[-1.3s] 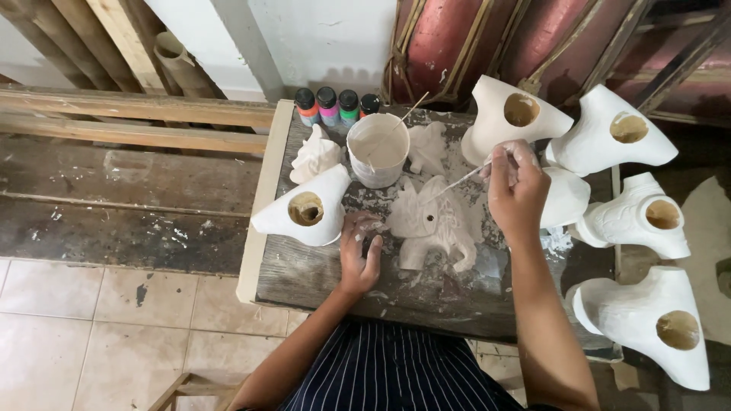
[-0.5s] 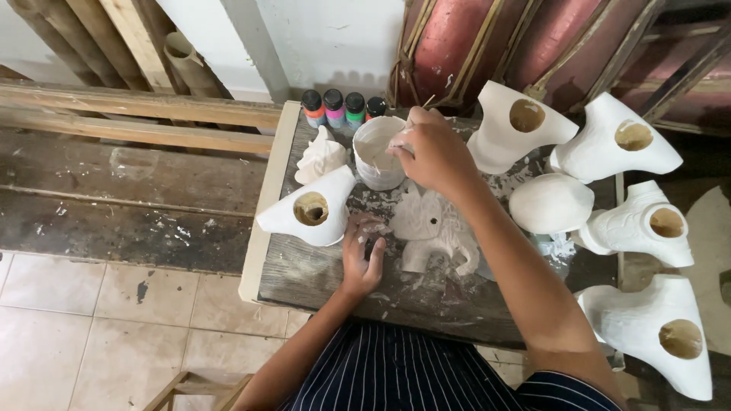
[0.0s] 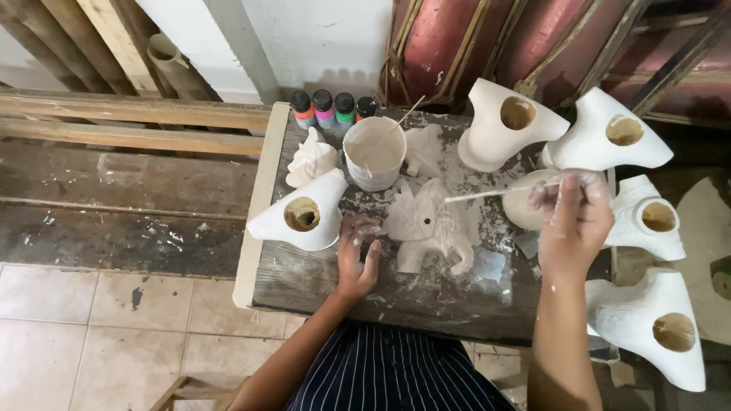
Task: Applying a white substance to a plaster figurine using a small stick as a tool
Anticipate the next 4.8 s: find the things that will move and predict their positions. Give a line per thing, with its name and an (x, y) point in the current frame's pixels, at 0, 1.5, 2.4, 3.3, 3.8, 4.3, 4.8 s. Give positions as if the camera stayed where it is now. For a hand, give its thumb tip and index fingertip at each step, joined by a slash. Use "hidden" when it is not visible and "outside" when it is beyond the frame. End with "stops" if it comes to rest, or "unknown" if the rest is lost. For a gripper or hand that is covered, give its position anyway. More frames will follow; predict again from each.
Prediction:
thin white-coated stick: (503, 191) (499, 202) (493, 208) (493, 213) (494, 221) (494, 232) (500, 238)
right hand: (573, 177)/(557, 188) (556, 191)/(542, 197) (546, 186)/(533, 189) (546, 203)/(532, 207) (545, 214)/(529, 219) (547, 218)/(533, 225) (557, 221)/(539, 231)

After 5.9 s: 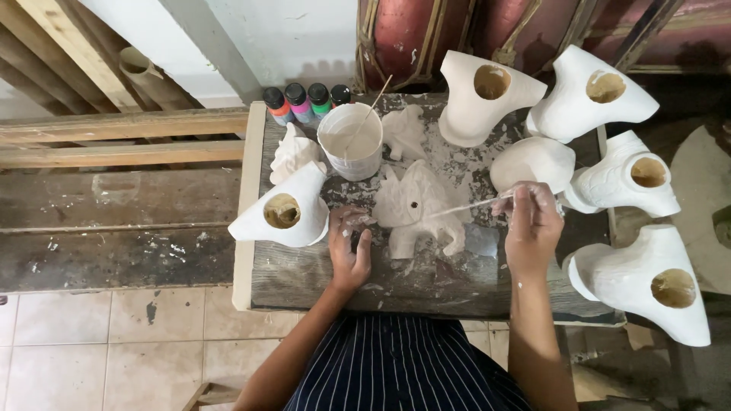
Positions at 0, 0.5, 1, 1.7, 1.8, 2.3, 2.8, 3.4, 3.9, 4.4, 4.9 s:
thin white-coated stick: (474, 204) (470, 205) (454, 233) (461, 234) (455, 247) (454, 248) (451, 246) (444, 238) (440, 238) (434, 236) (440, 187)
right hand: (523, 188)/(508, 197) (517, 191)/(503, 198) (489, 216)/(476, 226) (500, 230)/(486, 233) (489, 234)/(477, 240) (490, 233)/(476, 240) (487, 234)/(474, 240) (472, 234)/(459, 236) (464, 233)/(452, 235) (454, 232)/(444, 235) (473, 177)/(460, 181)

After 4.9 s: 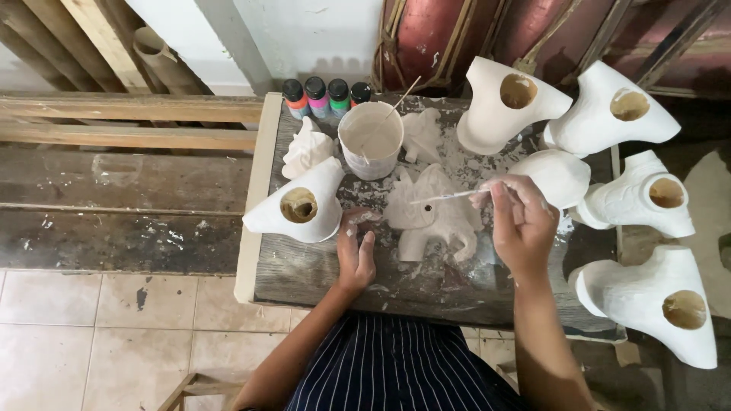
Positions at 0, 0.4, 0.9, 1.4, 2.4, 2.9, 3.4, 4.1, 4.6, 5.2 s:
thin white-coated stick: (459, 194) (448, 181) (450, 183) (443, 173) (492, 187) (518, 194) (526, 241) (523, 237) (517, 249) (517, 247)
right hand: (495, 186)/(480, 189) (469, 162)/(462, 176) (472, 158)/(465, 176) (449, 159)/(446, 171) (369, 142)/(366, 135) (597, 190)/(580, 194) (591, 246)/(571, 249) (590, 243)/(570, 245) stops

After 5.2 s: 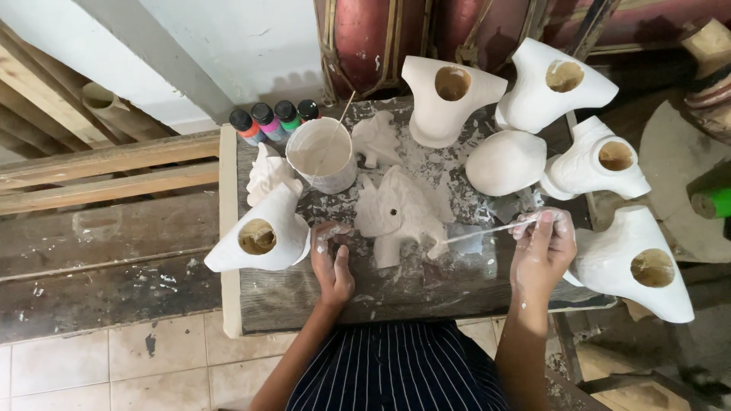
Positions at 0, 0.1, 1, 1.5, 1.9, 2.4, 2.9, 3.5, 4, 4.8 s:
right hand: (552, 214)/(535, 223) (555, 215)/(539, 221) (557, 214)/(541, 223) (559, 215)/(539, 223) (559, 215)/(540, 224) (552, 215)/(534, 224) (546, 217)/(527, 229) (546, 222)/(528, 234) (543, 225)/(525, 236) (559, 226)/(540, 236)

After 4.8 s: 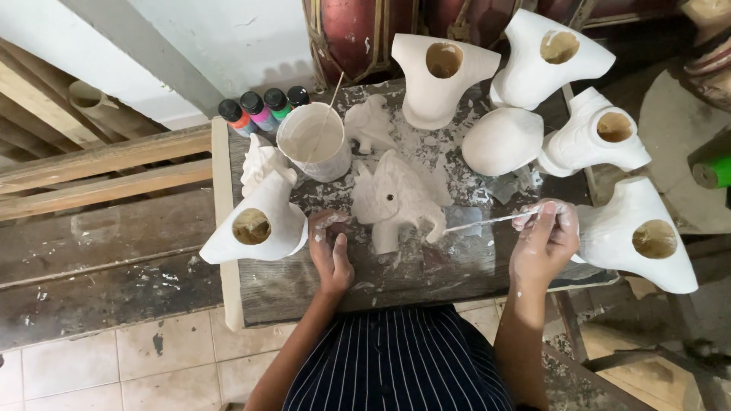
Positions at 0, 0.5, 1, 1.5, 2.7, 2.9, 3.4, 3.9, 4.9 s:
thin white-coated stick: (491, 221) (489, 225) (478, 201) (470, 201) (456, 174) (456, 162) (445, 161) (444, 167) (425, 175)
right hand: (557, 205)/(539, 217) (554, 205)/(535, 218) (540, 189)/(520, 200) (534, 181)/(513, 192) (515, 158)/(498, 169) (513, 151)/(495, 160) (493, 144)/(476, 152) (483, 145)/(468, 154) (450, 152)/(438, 164)

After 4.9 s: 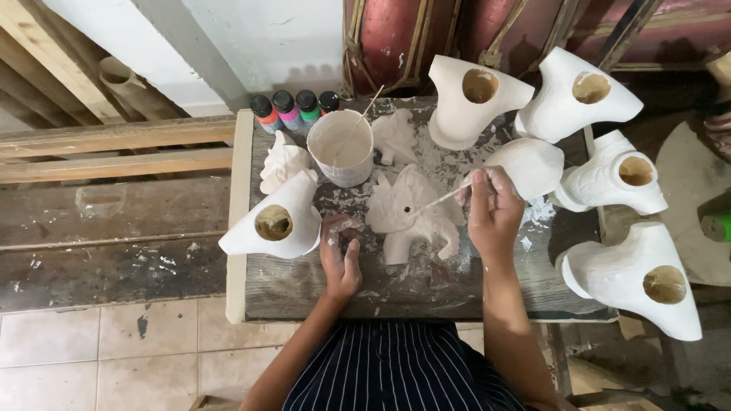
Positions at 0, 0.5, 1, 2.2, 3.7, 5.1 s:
thin white-coated stick: (450, 194) (437, 181) (429, 179) (412, 181) (420, 178) (461, 175)
right hand: (478, 175)/(464, 184) (455, 168)/(445, 177) (438, 166)/(436, 172) (417, 165)/(416, 166) (424, 161)/(423, 169) (511, 156)/(494, 165)

